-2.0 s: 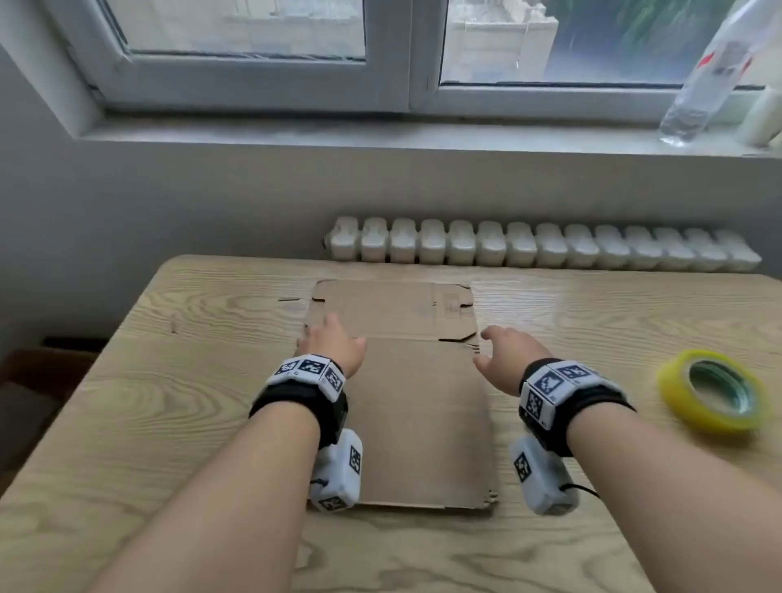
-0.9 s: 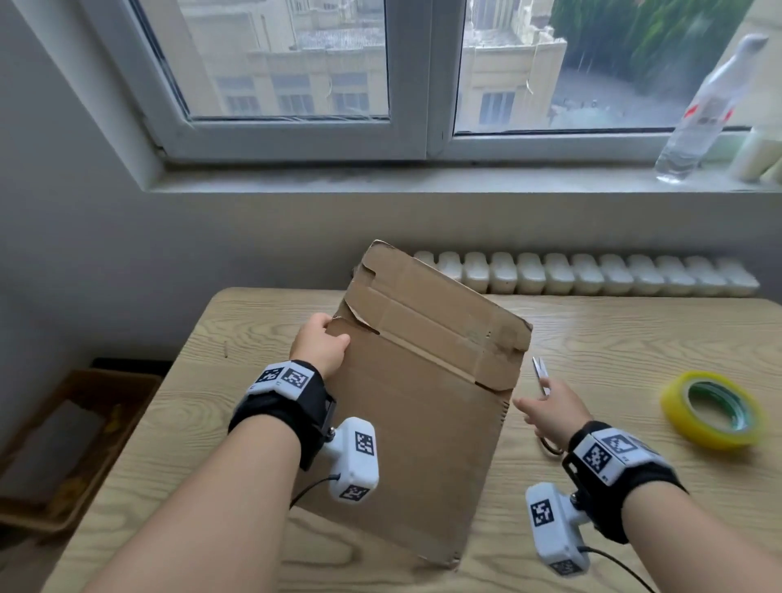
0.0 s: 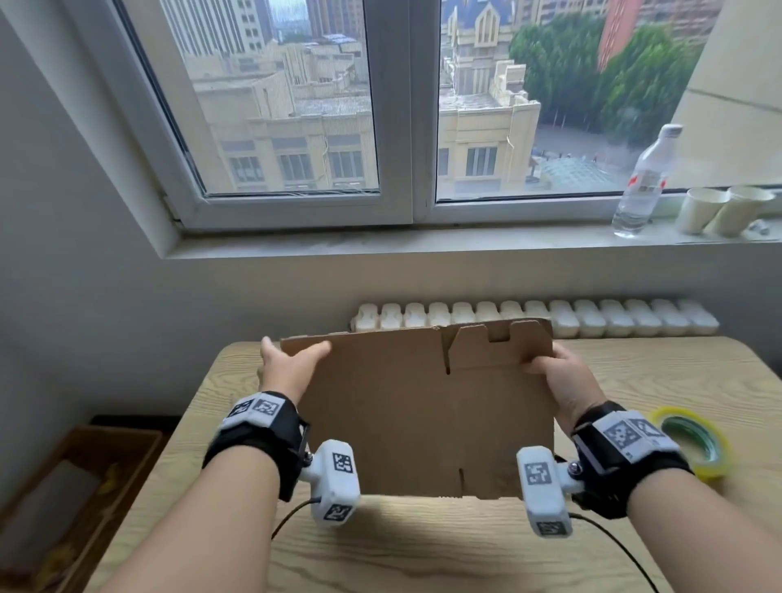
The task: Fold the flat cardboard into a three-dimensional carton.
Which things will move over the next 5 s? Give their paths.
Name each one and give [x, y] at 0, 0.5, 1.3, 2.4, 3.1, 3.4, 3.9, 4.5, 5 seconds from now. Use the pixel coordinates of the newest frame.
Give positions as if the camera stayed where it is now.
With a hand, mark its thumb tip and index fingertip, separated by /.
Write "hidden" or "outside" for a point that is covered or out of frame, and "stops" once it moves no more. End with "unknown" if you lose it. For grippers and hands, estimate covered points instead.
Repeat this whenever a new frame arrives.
brown cardboard carton: [422, 410] [415, 387] [430, 390] [443, 383] [433, 380] [427, 406] [434, 399] [443, 441] [442, 459]
left hand: [330, 340]/[270, 337] [306, 315]/[317, 338] [346, 433]/[355, 413] [366, 461]/[371, 431] [357, 477]/[370, 427] [374, 465]/[363, 417] [334, 390]/[343, 400] [352, 389]/[340, 371] [362, 396]/[346, 375]
right hand: [526, 373]/[514, 357] [503, 380]/[513, 352] [498, 396]/[504, 365] [492, 472]/[490, 447] [476, 432]/[481, 423] [469, 434]/[483, 430] [518, 368]/[516, 372] [526, 371]/[513, 382] [421, 412]/[425, 357]

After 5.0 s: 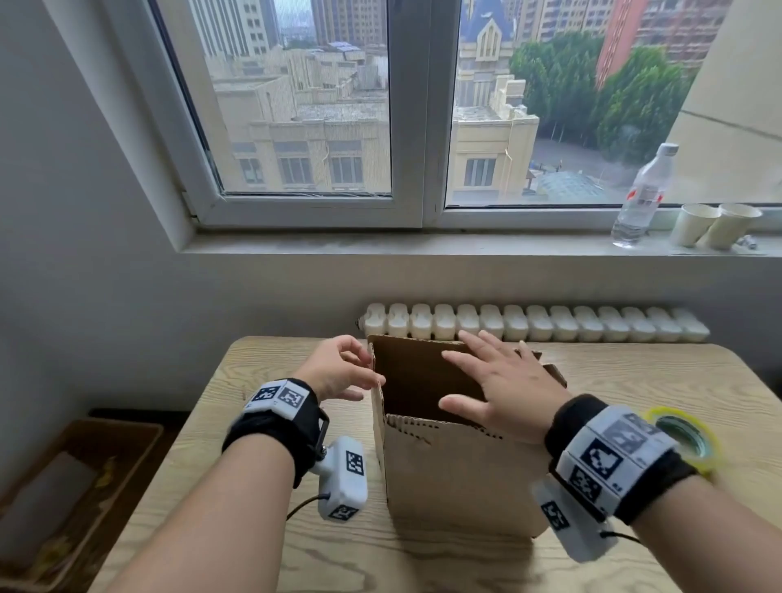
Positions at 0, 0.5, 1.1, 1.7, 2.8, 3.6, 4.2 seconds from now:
brown cardboard carton: [458, 440] [458, 439] [473, 434] [472, 434] [472, 436] [468, 444] [486, 441]
left hand: [382, 382]/[368, 362] [399, 407]/[389, 374] [412, 418]/[399, 370] [399, 419]/[400, 372] [417, 419]/[389, 376] [425, 398]/[417, 358] [466, 412]/[465, 372]
right hand: [440, 395]/[442, 347] [435, 404]/[444, 337] [553, 382]/[576, 392] [546, 393]/[527, 398] [527, 424]/[545, 372] [512, 403]/[514, 372] [512, 400]/[516, 364]

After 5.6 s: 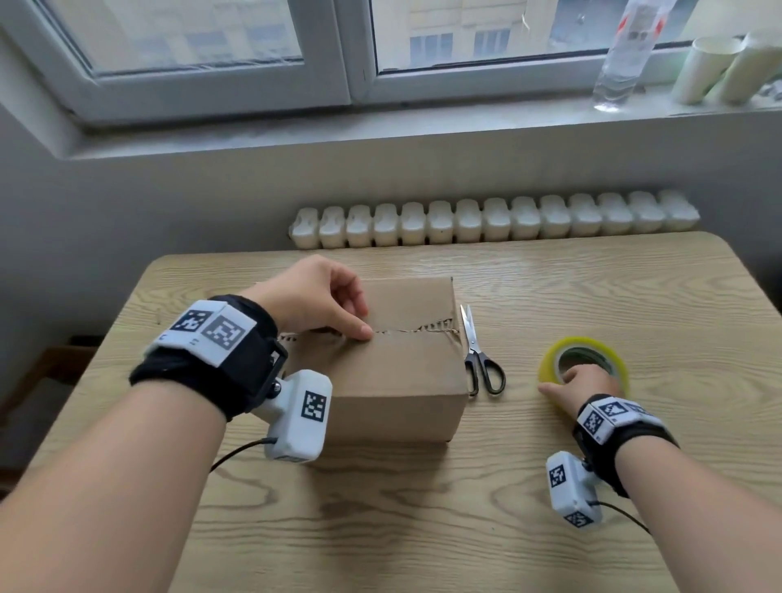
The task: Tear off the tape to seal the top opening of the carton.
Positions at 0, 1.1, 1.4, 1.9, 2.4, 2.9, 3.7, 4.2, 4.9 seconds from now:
brown cardboard carton: [379, 361] [370, 374] stops
yellow tape roll: [584, 369] [312, 270] [174, 201] [33, 182] outside hidden hidden outside hidden
left hand: [373, 336]/[366, 317] [329, 285]/[358, 246] [319, 125]/[347, 187] [276, 114]/[294, 151] [315, 123]/[328, 173] [248, 85]/[281, 132] [292, 11]/[327, 52] [338, 31]/[355, 106] [266, 82]/[290, 102]
right hand: [536, 383]/[560, 395] [409, 181]/[424, 233] [357, 103]/[375, 174] [302, 144]/[332, 173] [298, 167]/[310, 189] [359, 108]/[354, 131] [389, 60]/[354, 105] [332, 83]/[348, 113] [322, 113]/[326, 138]

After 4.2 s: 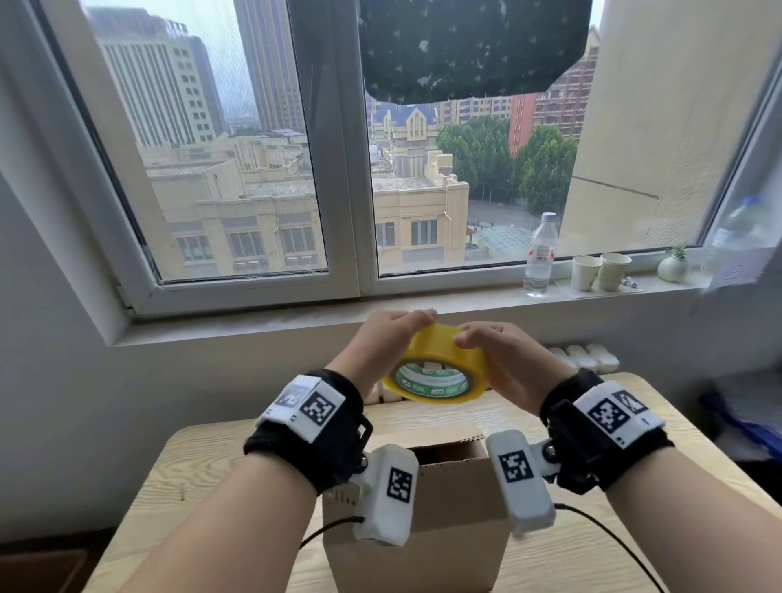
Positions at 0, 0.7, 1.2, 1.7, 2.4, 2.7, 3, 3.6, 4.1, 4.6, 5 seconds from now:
yellow tape roll: [435, 363] [423, 367] [417, 368] [419, 364] [438, 337] [434, 342] [435, 345] [442, 355] [443, 357] [440, 358] [431, 361]
left hand: [438, 311]/[439, 337] [397, 328]/[404, 335] [394, 319]/[398, 330] [396, 318]/[400, 329] [410, 318]/[417, 316] [406, 319]/[413, 322] [410, 327]/[409, 329] [418, 340]/[415, 346] [417, 336]/[413, 342] [414, 347]/[410, 338] [401, 338]/[402, 341]
right hand: [452, 340]/[436, 340] [454, 355]/[442, 359] [449, 345]/[422, 353] [442, 341]/[416, 348] [429, 359]/[434, 335] [422, 365]/[427, 343] [422, 367]/[427, 344] [432, 378]/[435, 354] [432, 372]/[434, 345] [428, 369]/[432, 344] [414, 374]/[422, 353]

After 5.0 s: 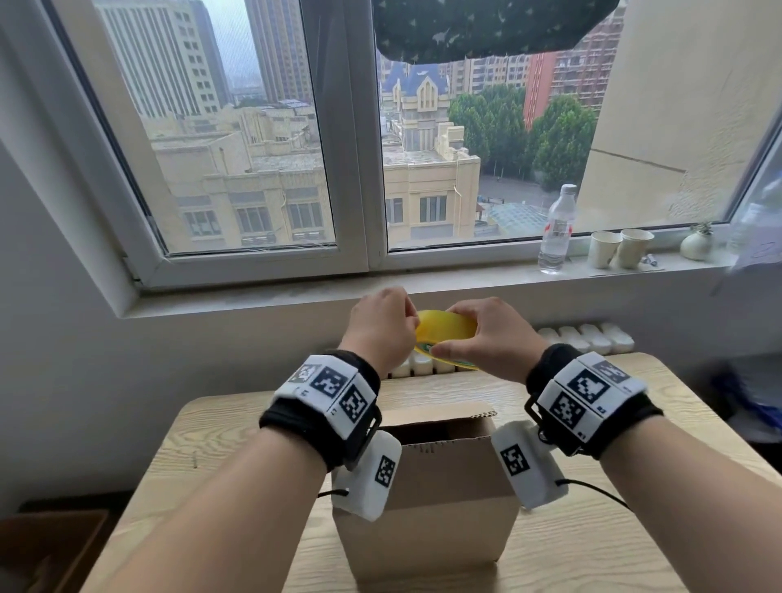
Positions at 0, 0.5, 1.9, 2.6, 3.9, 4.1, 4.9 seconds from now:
yellow tape roll: [445, 336] [431, 353] [416, 415] [414, 414] [385, 418] [380, 421] [374, 421]
left hand: [413, 312]/[415, 316] [408, 327]/[404, 332] [363, 428]/[360, 434] [334, 435]/[337, 436] [302, 460]/[304, 459] [317, 473]/[317, 469] [342, 475]/[330, 474]
right hand: [426, 350]/[435, 328] [418, 366]/[423, 334] [439, 421]/[447, 410] [437, 416]/[442, 426] [402, 407]/[403, 396] [394, 404]/[394, 396] [394, 402]/[394, 393]

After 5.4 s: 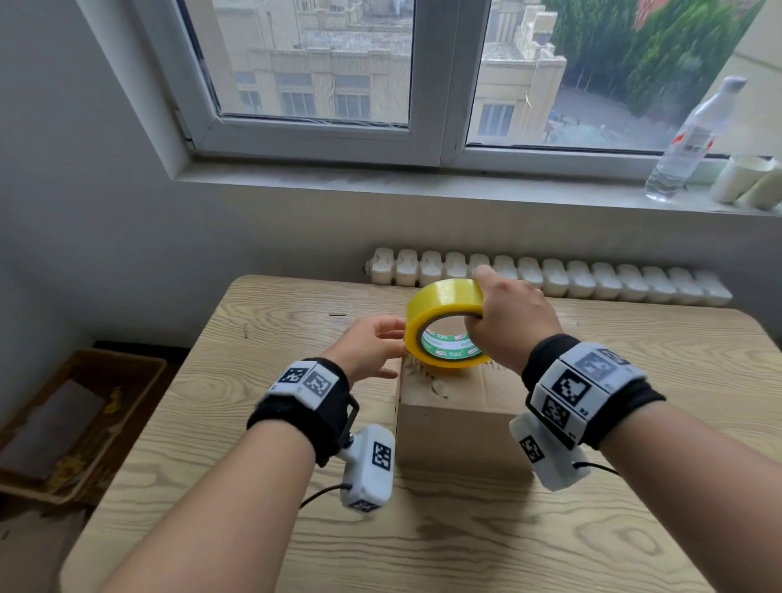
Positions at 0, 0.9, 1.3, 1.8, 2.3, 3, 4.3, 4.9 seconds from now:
brown cardboard carton: [467, 403] [467, 403] [467, 403] [467, 403] [467, 403] [467, 403] [498, 394] [459, 398]
yellow tape roll: [450, 324] [479, 325] [504, 334] [490, 335] [493, 333] [519, 323] [549, 331] [509, 331]
left hand: [413, 349]/[422, 331] [433, 373]/[434, 315] [431, 374]/[434, 313] [429, 349]/[433, 318] [463, 335]/[451, 289] [466, 338]/[459, 303] [499, 342]/[491, 304] [465, 345]/[461, 305]
right hand: [476, 306]/[476, 297] [507, 318]/[493, 305] [503, 304]/[490, 307] [478, 297]/[471, 304] [478, 316]/[465, 300] [547, 318]/[536, 306] [565, 334]/[565, 329] [535, 340]/[537, 334]

